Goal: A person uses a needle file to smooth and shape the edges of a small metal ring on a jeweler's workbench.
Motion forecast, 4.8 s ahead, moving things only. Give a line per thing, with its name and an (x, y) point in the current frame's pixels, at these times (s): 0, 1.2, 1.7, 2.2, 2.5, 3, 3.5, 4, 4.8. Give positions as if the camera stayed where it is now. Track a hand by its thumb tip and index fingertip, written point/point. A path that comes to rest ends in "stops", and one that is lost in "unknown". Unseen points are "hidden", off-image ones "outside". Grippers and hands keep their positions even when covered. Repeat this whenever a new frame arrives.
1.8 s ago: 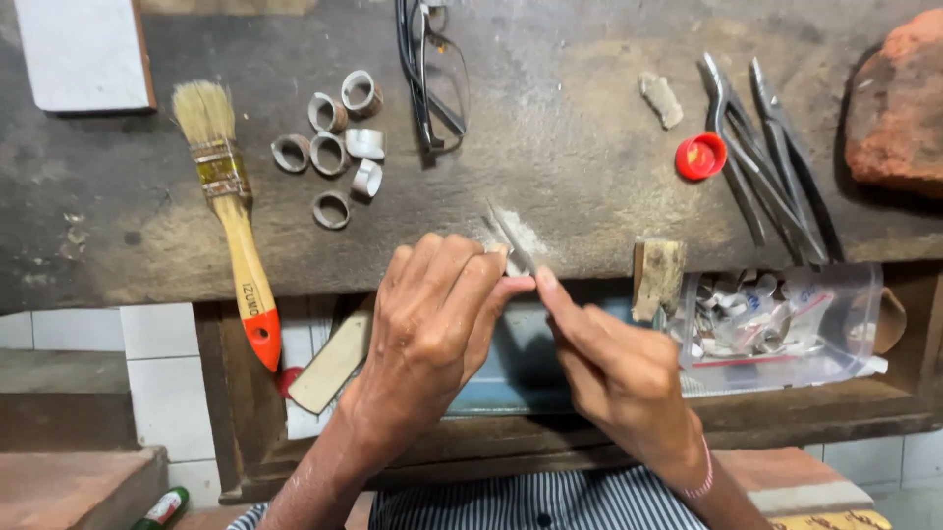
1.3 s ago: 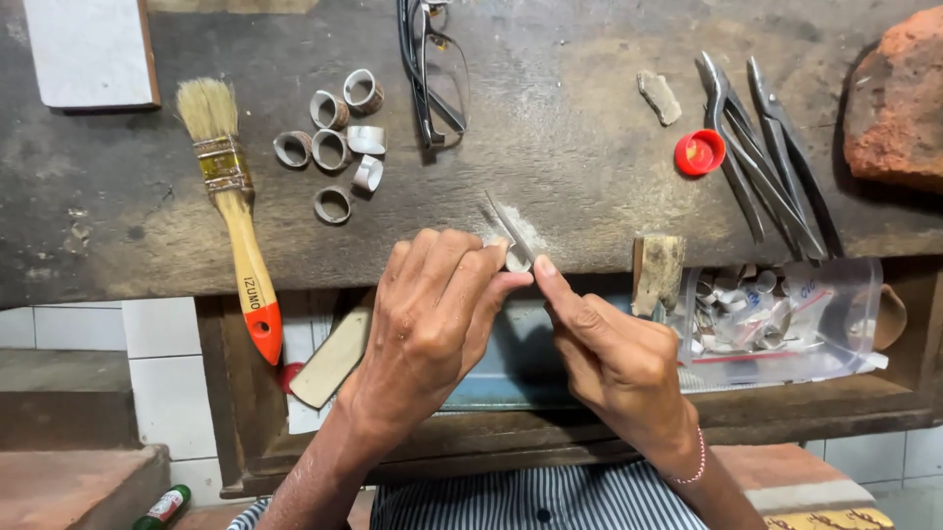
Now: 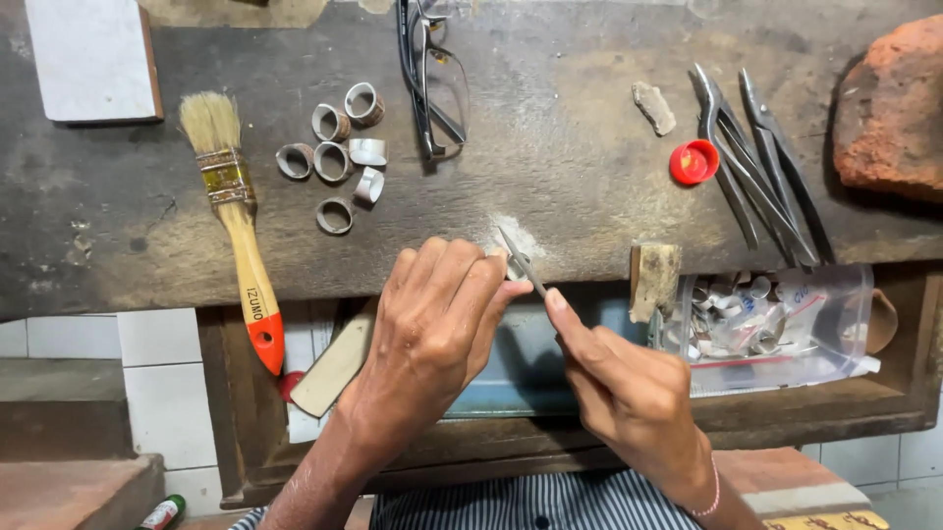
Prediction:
small silver ring: (514, 269) (517, 269) (522, 264) (525, 271) (525, 269) (525, 266) (527, 266) (529, 264) (535, 265)
steel needle file: (526, 266) (528, 264) (544, 248) (529, 253) (528, 251) (532, 269) (530, 258) (524, 248) (541, 243)
left hand: (526, 277)/(501, 274) (529, 275)/(500, 282) (534, 283)/(501, 266) (543, 289)/(503, 259) (532, 280)/(512, 260) (532, 275)/(511, 265) (533, 271)/(513, 268) (534, 271)/(514, 268) (542, 275)/(513, 281)
right hand: (564, 347)/(557, 302) (565, 346)/(560, 299) (578, 330)/(577, 286) (568, 330)/(565, 291) (561, 328)/(560, 289) (571, 342)/(565, 298) (573, 339)/(562, 293) (571, 315)/(560, 279) (583, 329)/(581, 279)

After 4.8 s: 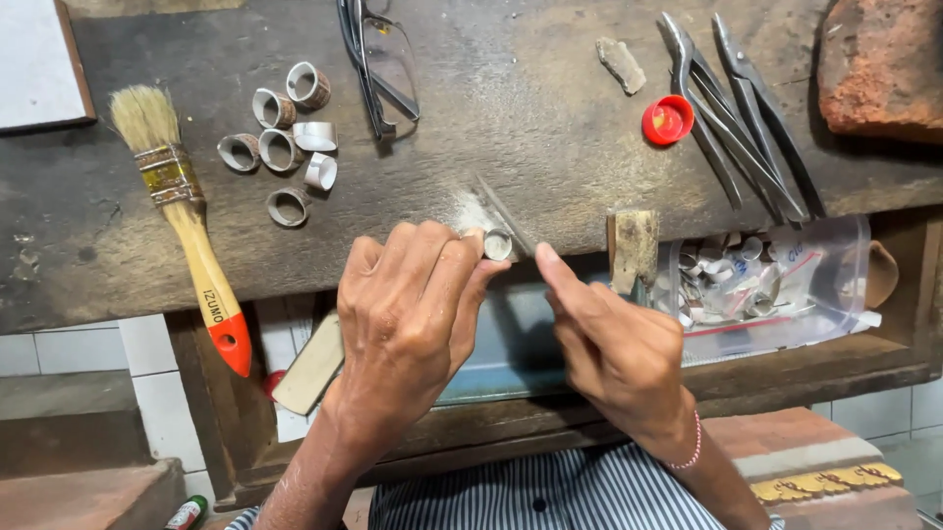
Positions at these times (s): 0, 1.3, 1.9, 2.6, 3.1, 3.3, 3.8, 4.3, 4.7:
small silver ring: (497, 244) (517, 239) (521, 268) (498, 266) (500, 270) (498, 272) (494, 275) (495, 248) (482, 248)
steel needle file: (507, 221) (528, 229) (530, 238) (524, 240) (522, 239) (523, 241) (523, 246) (532, 233) (533, 232)
left hand: (503, 254)/(476, 263) (510, 259)/(482, 243) (535, 304)/(511, 245) (510, 302)/(493, 252) (512, 306)/(496, 255) (511, 305)/(497, 252) (485, 287)/(493, 262) (475, 272)/(509, 263) (470, 264)/(486, 264)
right hand: (558, 307)/(551, 255) (563, 315)/(566, 267) (563, 315)/(562, 277) (559, 314)/(559, 277) (559, 313)/(559, 276) (558, 311)/(559, 274) (559, 311)/(557, 274) (565, 307)/(566, 273) (567, 305)/(567, 271)

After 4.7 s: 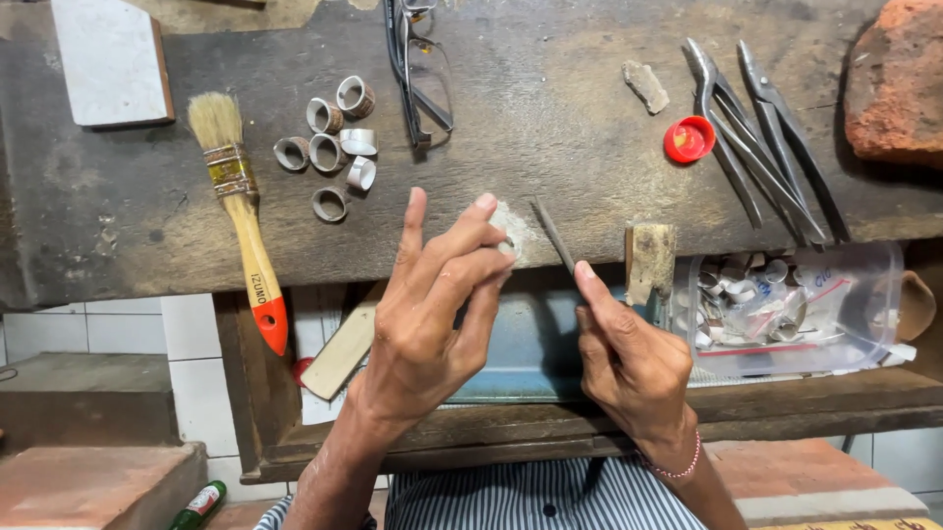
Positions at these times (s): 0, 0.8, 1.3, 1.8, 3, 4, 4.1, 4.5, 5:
steel needle file: (556, 240) (549, 247) (520, 247) (516, 250) (521, 243) (513, 222) (519, 240) (521, 241) (530, 250)
left hand: (493, 264)/(508, 264) (521, 268)/(497, 241) (512, 264)/(495, 246) (507, 259)/(497, 254) (518, 255)/(503, 253) (509, 252)/(504, 250) (515, 254)/(500, 249) stops
right hand: (584, 312)/(586, 278) (581, 319)/(578, 284) (562, 322)/(555, 280) (563, 322)/(547, 282) (564, 319)/(552, 275) (555, 297)/(544, 250) (563, 320)/(549, 273) (566, 317)/(549, 273) (573, 331)/(567, 282)

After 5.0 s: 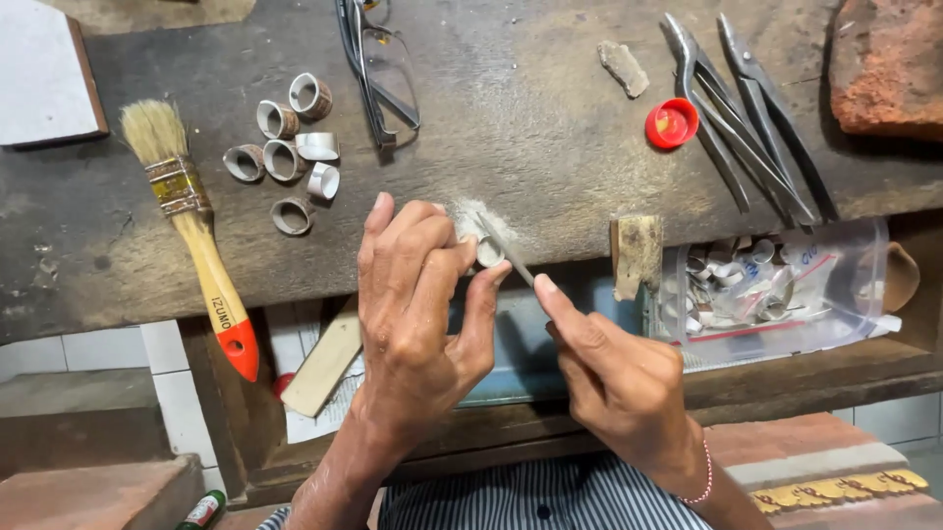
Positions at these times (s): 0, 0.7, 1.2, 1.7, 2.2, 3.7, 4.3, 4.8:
steel needle file: (510, 253) (488, 227) (500, 251) (493, 222) (534, 235) (513, 239) (518, 250) (505, 238)
left hand: (496, 260)/(476, 260) (489, 257)/(476, 263) (490, 259)/(477, 265) (491, 261)/(475, 266) (503, 282)/(479, 262) (512, 266)/(495, 242) stops
right hand: (560, 336)/(550, 286) (542, 299)/(519, 255) (547, 326)/(536, 283) (550, 293)/(528, 252) (565, 308)/(565, 268) (559, 317)/(544, 274) (570, 315)/(551, 280) (554, 328)/(539, 277)

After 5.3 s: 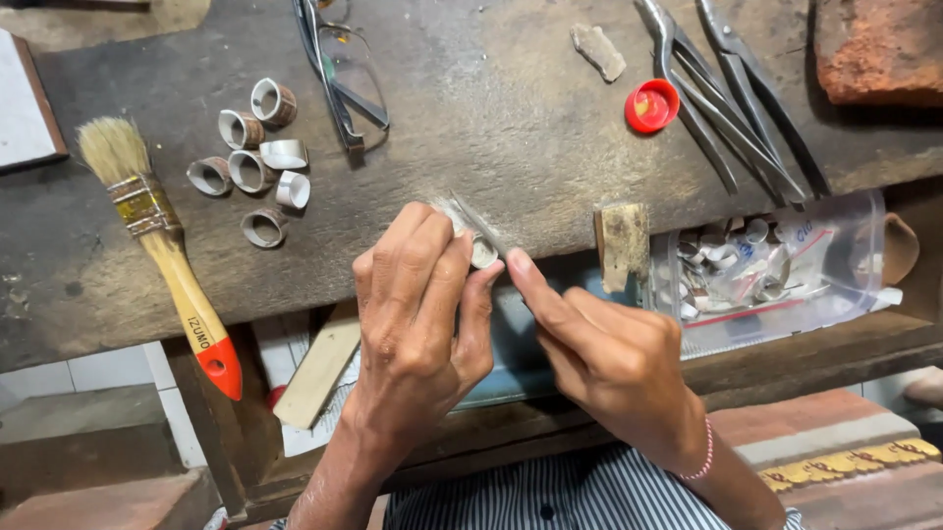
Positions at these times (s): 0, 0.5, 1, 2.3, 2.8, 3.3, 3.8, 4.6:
small silver ring: (483, 253) (482, 256) (489, 263) (506, 284) (515, 302) (502, 284) (504, 284) (503, 292)
steel needle file: (485, 231) (477, 225) (517, 233) (553, 226) (536, 236) stops
left hand: (487, 262)/(472, 242) (487, 267)/(468, 246) (492, 279)/(480, 244) (515, 301)/(500, 282) (513, 327)/(513, 282) (508, 319)/(492, 270) (510, 314)/(497, 266) (520, 315)/(498, 274)
right hand: (539, 304)/(516, 262) (538, 300)/(516, 257) (550, 308)/(552, 265) (573, 311)/(581, 271) (562, 318)/(567, 275) stops

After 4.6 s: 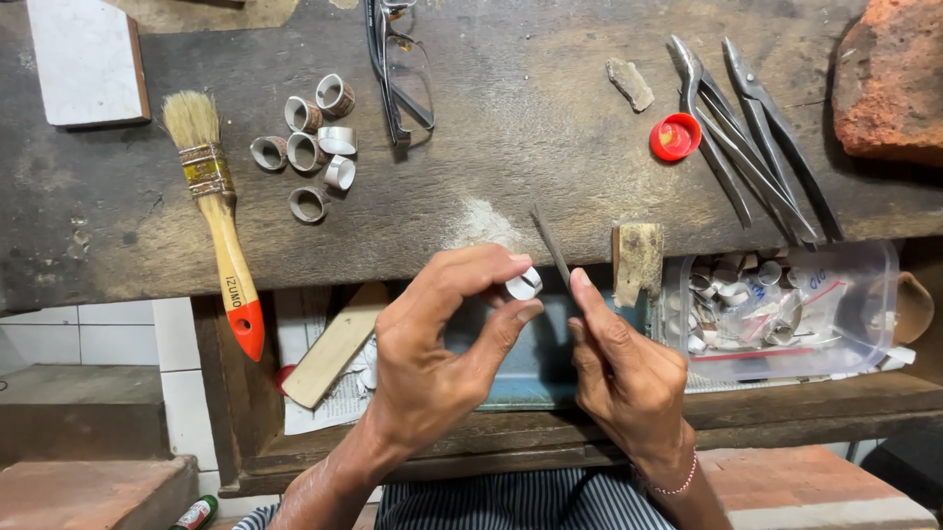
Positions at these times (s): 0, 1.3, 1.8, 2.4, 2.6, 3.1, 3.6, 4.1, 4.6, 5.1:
small silver ring: (523, 283) (518, 258) (516, 256) stops
steel needle file: (553, 247) (526, 251) (517, 242) (508, 225) (514, 239) (514, 248) (512, 235) (512, 219) (513, 221) (548, 233)
left hand: (536, 308)/(521, 264) (520, 275)/(505, 244) (513, 270)/(501, 238) (516, 263)/(503, 238) (514, 259)/(504, 240) (513, 261)/(503, 242) (509, 257)/(503, 241) (511, 254)/(505, 241) (516, 259)/(505, 240) (519, 262)/(502, 242)
right hand: (575, 326)/(584, 285) (567, 332)/(561, 287) (561, 320)/(548, 276) (562, 300)/(537, 256) (572, 315)/(543, 272) (572, 329)/(545, 285) (563, 322)/(539, 268) (567, 301)/(536, 254) (569, 299)/(541, 255) (584, 323)/(582, 279)

